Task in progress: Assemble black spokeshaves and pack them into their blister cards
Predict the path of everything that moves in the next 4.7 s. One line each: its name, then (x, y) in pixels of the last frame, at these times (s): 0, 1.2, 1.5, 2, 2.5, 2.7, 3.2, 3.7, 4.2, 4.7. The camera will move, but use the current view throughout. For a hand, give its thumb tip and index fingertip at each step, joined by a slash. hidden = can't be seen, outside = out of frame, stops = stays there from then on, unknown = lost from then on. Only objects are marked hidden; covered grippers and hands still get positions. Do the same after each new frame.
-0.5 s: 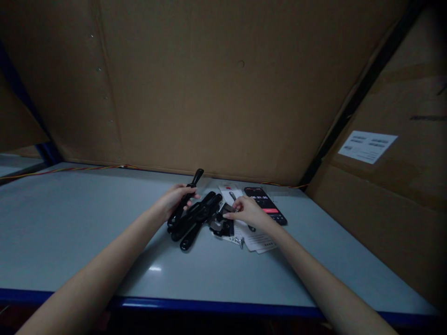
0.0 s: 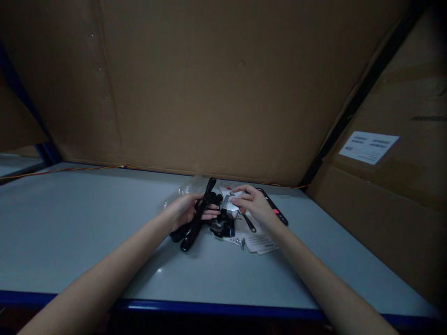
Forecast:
black spokeshave body: (203, 206) (202, 204) (202, 205) (209, 210) (218, 219) (219, 220) (209, 211) (211, 213) (213, 213) (214, 216)
flat steel blade: (226, 201) (206, 200) (206, 201) (212, 206) (218, 217) (216, 214) (212, 206) (215, 209) hidden hidden
black cap iron: hidden (219, 227) (227, 215) (235, 208) (223, 217) (222, 218) (211, 207) (213, 210) (217, 211) (218, 215)
small silver screw: hidden hidden hidden hidden hidden hidden hidden (235, 221) (224, 207) (221, 208)
left hand: (207, 196)/(214, 202) (209, 204)/(210, 196) (209, 206)/(208, 197) (209, 202)/(216, 203) (218, 210)/(226, 213) (217, 212)/(226, 213) (215, 208)/(217, 204) (212, 208)/(217, 207) (217, 209)/(216, 202) (218, 211)/(219, 205)
right hand: (231, 200)/(234, 195) (229, 230)/(236, 221) (229, 220)/(237, 217) (233, 200)/(239, 199) (221, 207)/(225, 208) (216, 210)/(224, 211) (238, 221)/(242, 215) (235, 220)/(237, 217) (225, 208)/(234, 205) (223, 207)/(225, 206)

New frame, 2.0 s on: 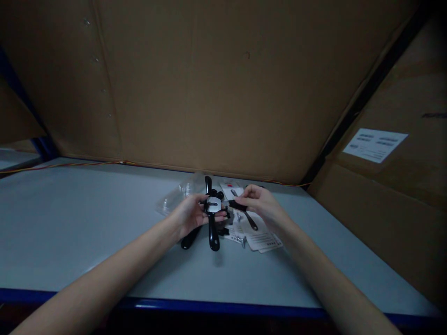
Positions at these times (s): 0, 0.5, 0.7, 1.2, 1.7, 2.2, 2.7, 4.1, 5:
black spokeshave body: (211, 207) (220, 217) (221, 218) (211, 208) (212, 210) (215, 210) (216, 213) (217, 218) (219, 217)
flat steel blade: (214, 204) (220, 214) (218, 211) (214, 204) (216, 206) hidden hidden hidden hidden
black cap iron: (237, 206) (225, 214) (224, 216) (213, 204) (214, 207) (219, 208) (220, 212) (220, 218) (220, 213)
small silver screw: hidden hidden hidden hidden (236, 219) (227, 205) (223, 206) (218, 209) (219, 207)
left hand: (211, 199)/(218, 200) (220, 207)/(228, 210) (219, 209)/(228, 211) (217, 205)/(219, 201) (214, 205)/(219, 204) (219, 206)/(218, 199) (220, 209)/(221, 203) (222, 210)/(221, 206) (226, 221)/(220, 207)
right hand: (235, 198)/(242, 197) (223, 204)/(227, 205) (218, 207)/(226, 209) (240, 218)/(243, 212) (236, 218)/(239, 214) (228, 206)/(237, 203) (225, 204)/(227, 204) (219, 209)/(223, 211) (218, 206)/(226, 209)

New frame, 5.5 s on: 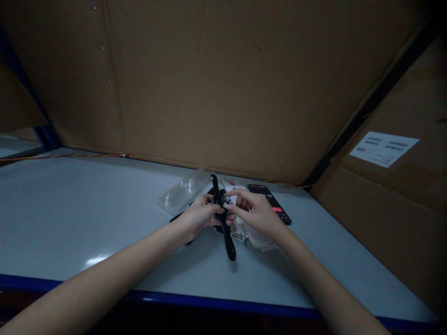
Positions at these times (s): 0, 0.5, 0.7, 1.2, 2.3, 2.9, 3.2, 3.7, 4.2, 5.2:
right hand: (229, 207)/(225, 198) (229, 207)/(221, 204) (231, 206)/(219, 206) (231, 213)/(220, 209) (230, 208)/(221, 200) (232, 210)/(221, 209) (234, 207)/(223, 204) (233, 209)/(220, 206) (234, 207)/(227, 209) (235, 207)/(224, 203)

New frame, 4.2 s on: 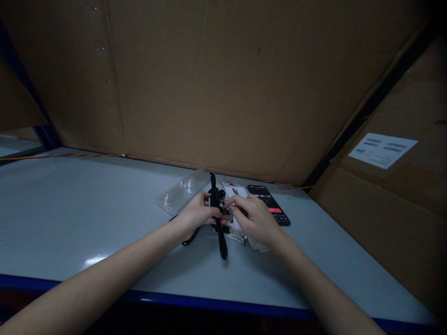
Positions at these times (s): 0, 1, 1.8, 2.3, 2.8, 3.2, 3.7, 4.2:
black spokeshave body: (217, 209) (217, 208) (216, 208) (217, 208) (222, 209) (222, 207) (220, 202) (224, 201)
left hand: (223, 216)/(219, 198) (226, 215)/(219, 197) (226, 214)/(218, 197) (225, 215)/(218, 197) (230, 221)/(223, 198) (231, 219)/(226, 197) (226, 204)/(223, 186) (228, 208)/(227, 192)
right hand: (233, 208)/(225, 209) (234, 207)/(223, 204) (233, 209)/(225, 209) (232, 207)/(225, 204) (226, 205)/(231, 209) (227, 201)/(233, 211) (230, 198)/(233, 209) (232, 194)/(237, 206)

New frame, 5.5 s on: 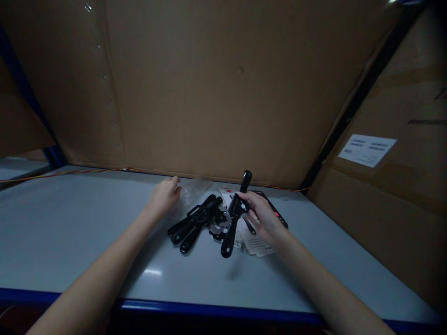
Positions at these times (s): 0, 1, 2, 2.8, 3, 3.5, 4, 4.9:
black spokeshave body: (237, 208) (223, 210) (211, 185) (199, 194) (200, 196) (210, 205) (211, 213) (217, 226)
clear plastic blister shell: (186, 195) (220, 203) (211, 184) (198, 196) (199, 198) (207, 208) (209, 217) (213, 227)
yellow and white backing card: (246, 221) (246, 221) (246, 221) (253, 208) (255, 204) (255, 193) (265, 183) (294, 175)
left hand: (185, 188)/(181, 183) (212, 213)/(226, 196) (211, 200)/(208, 178) (206, 196)/(202, 187) (207, 198)/(203, 188) (215, 211)/(212, 195) (214, 223)/(217, 204) (214, 238)/(228, 216)
right hand: (240, 195)/(244, 201) (242, 193)/(247, 200) (240, 198)/(233, 189) unknown

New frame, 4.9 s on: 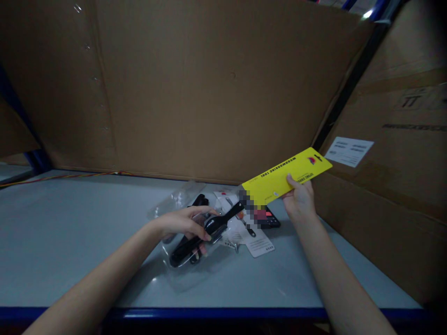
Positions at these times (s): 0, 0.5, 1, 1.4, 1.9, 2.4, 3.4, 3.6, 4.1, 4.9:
black spokeshave body: (212, 228) (215, 228) (203, 231) hidden hidden hidden (157, 184) (153, 193) (143, 200) (143, 200)
clear plastic blister shell: (209, 230) (212, 230) (200, 238) (170, 267) hidden hidden (158, 185) (155, 192) (142, 201) (142, 201)
yellow and white backing card: (285, 177) (276, 177) (237, 193) (209, 223) (201, 231) (216, 214) (156, 189) (156, 194) (140, 204) (140, 204)
left hand: (210, 240)/(223, 218) (210, 241)/(224, 219) (212, 229)/(220, 210) (216, 214)/(220, 219) (217, 223)/(221, 219) (209, 235)/(214, 224) (142, 192)/(154, 179) (149, 202)/(152, 187) (179, 197)/(175, 194) (183, 212)/(187, 210)
right hand: (287, 176)/(295, 169) (278, 175)/(284, 169) (264, 178)/(263, 176) (252, 184)/(246, 181) (237, 194)/(237, 180) (246, 190)/(253, 179) (254, 183)/(251, 178) (249, 186)/(248, 181) (228, 210)/(227, 208) (226, 209)/(224, 210)

